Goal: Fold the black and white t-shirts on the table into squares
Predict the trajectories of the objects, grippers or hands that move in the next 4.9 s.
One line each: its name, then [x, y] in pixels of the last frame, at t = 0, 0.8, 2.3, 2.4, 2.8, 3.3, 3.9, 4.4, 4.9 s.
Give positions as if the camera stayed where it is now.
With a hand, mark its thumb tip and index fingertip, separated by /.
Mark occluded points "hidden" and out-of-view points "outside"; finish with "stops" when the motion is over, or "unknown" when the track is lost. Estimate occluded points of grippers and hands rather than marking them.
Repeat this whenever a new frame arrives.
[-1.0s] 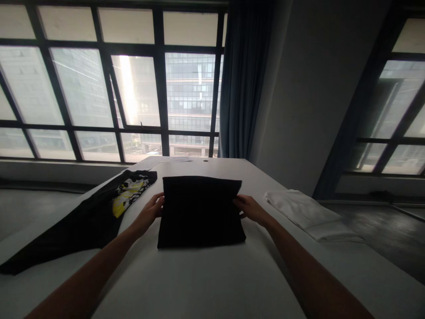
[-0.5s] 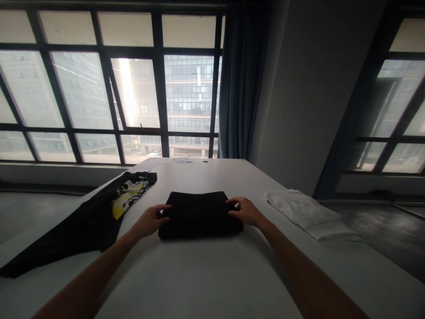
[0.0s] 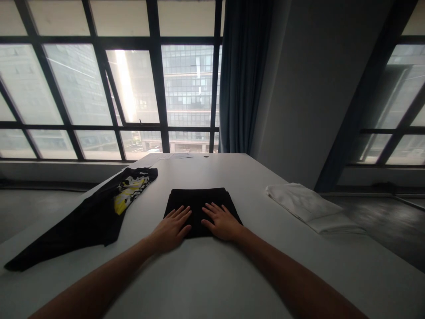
plain black t-shirt: [201, 212] [200, 212] [247, 179] [247, 179] [245, 179] [248, 180] [266, 176] [264, 176] [263, 178]
left hand: [192, 228]/[194, 213] [191, 201]/[187, 193] [165, 207]/[167, 204] [165, 207]/[167, 204] [166, 207]/[167, 204] [166, 208]/[166, 204] stops
right hand: [200, 222]/[201, 209] [213, 209]/[219, 199] [255, 184]/[250, 185] [255, 180]/[250, 183] [256, 187]/[250, 186] [234, 190]/[236, 183] [252, 180]/[253, 179] [249, 187]/[250, 182] [334, 226]/[313, 207]

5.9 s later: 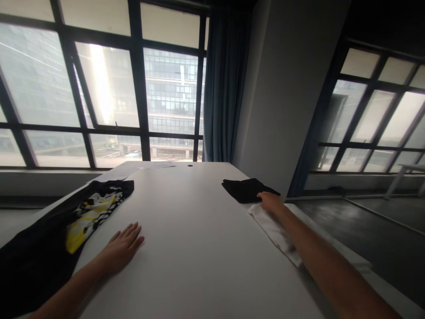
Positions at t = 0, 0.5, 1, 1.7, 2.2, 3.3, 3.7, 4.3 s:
plain black t-shirt: [249, 190] [248, 188] [256, 198] stops
black t-shirt with yellow and white print: [96, 210] [96, 210] [96, 210] [142, 229] [172, 251] [183, 220] [183, 212] [178, 251]
left hand: [142, 238]/[140, 227] [143, 238]/[141, 227] [125, 228]/[123, 218] [161, 250]/[166, 249] [155, 260]/[160, 234] [131, 227]/[133, 213] [122, 219]/[122, 216] [138, 250]/[144, 232]
right hand: [264, 203]/[257, 196] [262, 198]/[257, 198] [256, 202]/[255, 200] [212, 228]/[207, 219] unknown

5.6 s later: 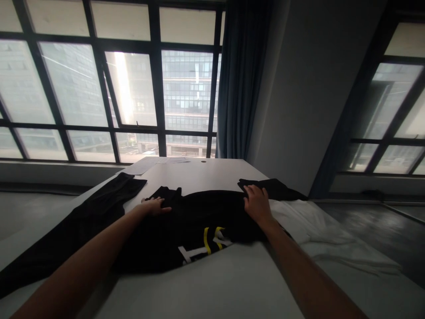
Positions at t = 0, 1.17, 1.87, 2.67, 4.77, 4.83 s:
black t-shirt with yellow and white print: [199, 229] [197, 206] [193, 219] [197, 246] [197, 218] [196, 219]
left hand: [167, 214]/[165, 202] [166, 204]/[165, 196] [113, 235]/[126, 231] [148, 242]/[154, 226] [108, 245]/[126, 238] [111, 243]/[125, 238]
right hand: [246, 199]/[242, 191] [239, 213]/[237, 211] [256, 221]/[259, 225] [232, 214]/[236, 217] unknown

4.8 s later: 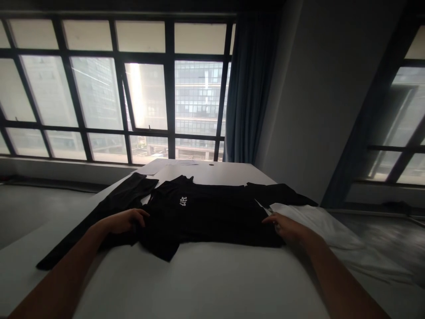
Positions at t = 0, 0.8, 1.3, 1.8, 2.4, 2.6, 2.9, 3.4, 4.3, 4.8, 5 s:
black t-shirt with yellow and white print: [206, 215] [206, 209] [206, 207] [206, 214] [210, 221] [210, 219] [210, 218] [210, 219] [207, 230] [203, 218] [204, 223]
left hand: [131, 230]/[143, 228] [149, 205]/[148, 209] [154, 212]/[151, 209] [149, 223]/[152, 211] [160, 218]/[161, 215] [157, 203]/[157, 202] [166, 209]/[167, 204] [170, 230]/[174, 215] [182, 187]/[180, 182] [169, 174]/[168, 170] [161, 189]/[163, 184]
right hand: [274, 236]/[260, 224] [268, 209]/[270, 215] [266, 215]/[262, 205] [270, 223]/[263, 209] [276, 227]/[268, 221] [275, 216]/[270, 211] [266, 213]/[264, 203] [278, 234]/[261, 222] [247, 201]/[242, 195] [255, 200]/[253, 197] [268, 217]/[261, 214]

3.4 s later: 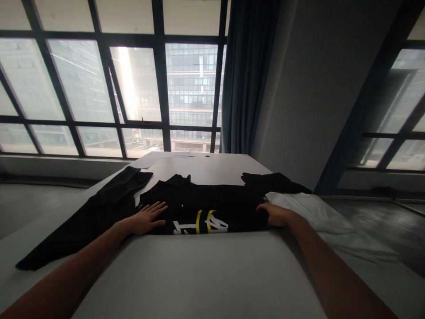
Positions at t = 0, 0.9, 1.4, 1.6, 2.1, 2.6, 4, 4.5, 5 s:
black t-shirt with yellow and white print: [205, 210] [203, 221] [198, 209] [199, 214] [201, 214] [202, 215] [205, 213] [206, 211] [195, 212]
left hand: [165, 222]/[168, 207] [177, 180]/[175, 174] [162, 166]/[161, 162] [153, 182]/[155, 177] [149, 206]/[152, 203] [155, 204]/[154, 212] [172, 182]/[169, 180] [196, 196]/[193, 189] [180, 199]/[180, 193]
right hand: [272, 222]/[256, 211] [243, 191]/[238, 185] [251, 190]/[249, 186] [262, 205]/[256, 202] [274, 210]/[265, 208] [270, 203]/[262, 202] unknown

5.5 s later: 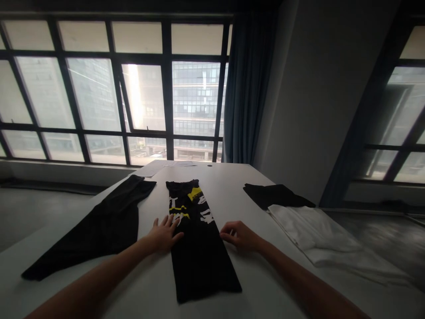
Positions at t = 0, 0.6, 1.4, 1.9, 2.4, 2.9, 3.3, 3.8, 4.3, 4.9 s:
black t-shirt with yellow and white print: [195, 232] [190, 223] [196, 218] [195, 220] [195, 218] [195, 220] stops
left hand: [183, 235]/[179, 220] [184, 193]/[181, 190] [191, 219]/[193, 209] [185, 268]/[188, 250] [172, 245]/[171, 247] [182, 263]/[188, 257] [174, 248]/[183, 245] [172, 250]/[188, 240] [169, 268]/[178, 258] [185, 253]/[184, 254]
right hand: [219, 238]/[220, 240] [191, 197]/[194, 192] [200, 216]/[200, 207] [210, 244]/[210, 235] [216, 252]/[209, 250] [209, 260]/[206, 254] [230, 240]/[217, 233] [224, 244]/[215, 241] stops

